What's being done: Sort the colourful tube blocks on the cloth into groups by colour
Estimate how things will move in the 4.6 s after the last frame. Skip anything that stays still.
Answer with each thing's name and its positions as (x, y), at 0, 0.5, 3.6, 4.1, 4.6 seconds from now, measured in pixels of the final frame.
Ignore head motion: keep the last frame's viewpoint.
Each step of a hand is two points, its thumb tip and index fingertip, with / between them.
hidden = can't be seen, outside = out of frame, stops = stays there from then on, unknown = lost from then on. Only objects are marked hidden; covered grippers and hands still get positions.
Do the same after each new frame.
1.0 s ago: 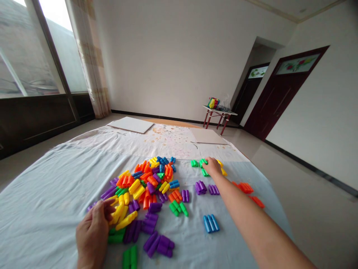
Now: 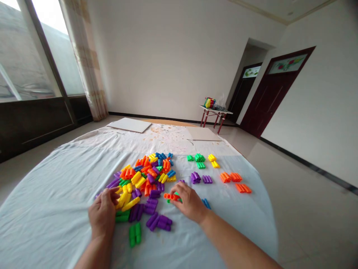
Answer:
orange triple tube block: (171, 197) (175, 220) (239, 185) stops
green double tube block: (177, 197) (167, 208) stops
right hand: (172, 202)/(170, 197) (176, 231)/(169, 212) (242, 183)/(244, 176) (238, 187)/(242, 179) (247, 186)/(246, 182)

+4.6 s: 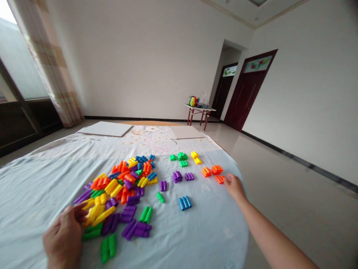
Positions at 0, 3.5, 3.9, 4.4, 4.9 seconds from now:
purple double tube block: (143, 230) (143, 230) (145, 236) (151, 230) (199, 185)
right hand: (226, 179)/(226, 175) (147, 229)/(143, 222) (148, 241)/(140, 235) (155, 236)/(149, 223) (202, 189)/(198, 177)

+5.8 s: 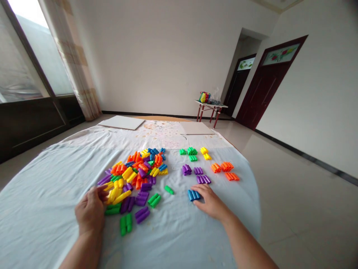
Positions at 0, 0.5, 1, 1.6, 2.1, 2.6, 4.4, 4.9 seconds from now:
purple triple tube block: (142, 198) (142, 198) (146, 199) (151, 201) (159, 189) (183, 183) (186, 168) (186, 168)
purple triple tube block: (128, 205) (128, 205) (126, 207) (160, 204) (165, 203) (165, 203) (163, 204) (159, 207)
right hand: (196, 202)/(190, 189) (184, 198)/(180, 187) (120, 218)/(124, 198) (154, 205)/(149, 194) (159, 197)/(160, 186) (184, 187)/(181, 177) (163, 214)/(159, 199) (163, 210)/(156, 203)

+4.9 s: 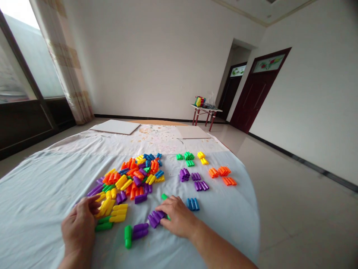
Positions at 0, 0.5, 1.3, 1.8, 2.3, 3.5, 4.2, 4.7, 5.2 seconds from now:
purple triple tube block: (157, 218) (199, 172) (197, 175) stops
green double tube block: (172, 218) (172, 218) (172, 218) (172, 218) (172, 218) (172, 209) (196, 155) (189, 155) (189, 155)
right hand: (161, 222)/(154, 213) (201, 175)/(200, 169) (199, 176)/(196, 172) (202, 178)/(197, 173) (174, 200)/(168, 196) (174, 220)/(168, 201) (197, 159)/(195, 156) (194, 155)/(192, 153) (197, 151)/(194, 150)

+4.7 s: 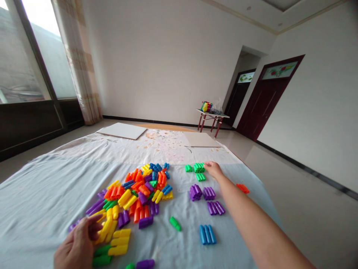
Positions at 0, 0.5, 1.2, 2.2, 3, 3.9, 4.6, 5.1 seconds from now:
green double tube block: (130, 267) (130, 267) (130, 267) (156, 232) (158, 255) (198, 165) stops
right hand: (205, 166)/(203, 164) (210, 163)/(206, 161) outside/(136, 259) (153, 246)/(149, 234) outside/(147, 255) (199, 167)/(196, 162) (205, 163)/(201, 160) (197, 163)/(197, 161)

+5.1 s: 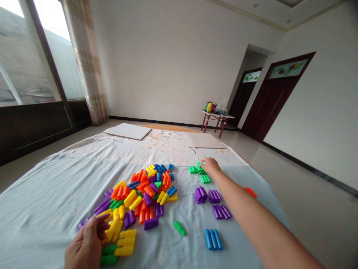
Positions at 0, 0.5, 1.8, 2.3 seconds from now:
right hand: (202, 164)/(202, 162) (203, 167)/(202, 165) (203, 169)/(202, 164) (209, 169)/(207, 166)

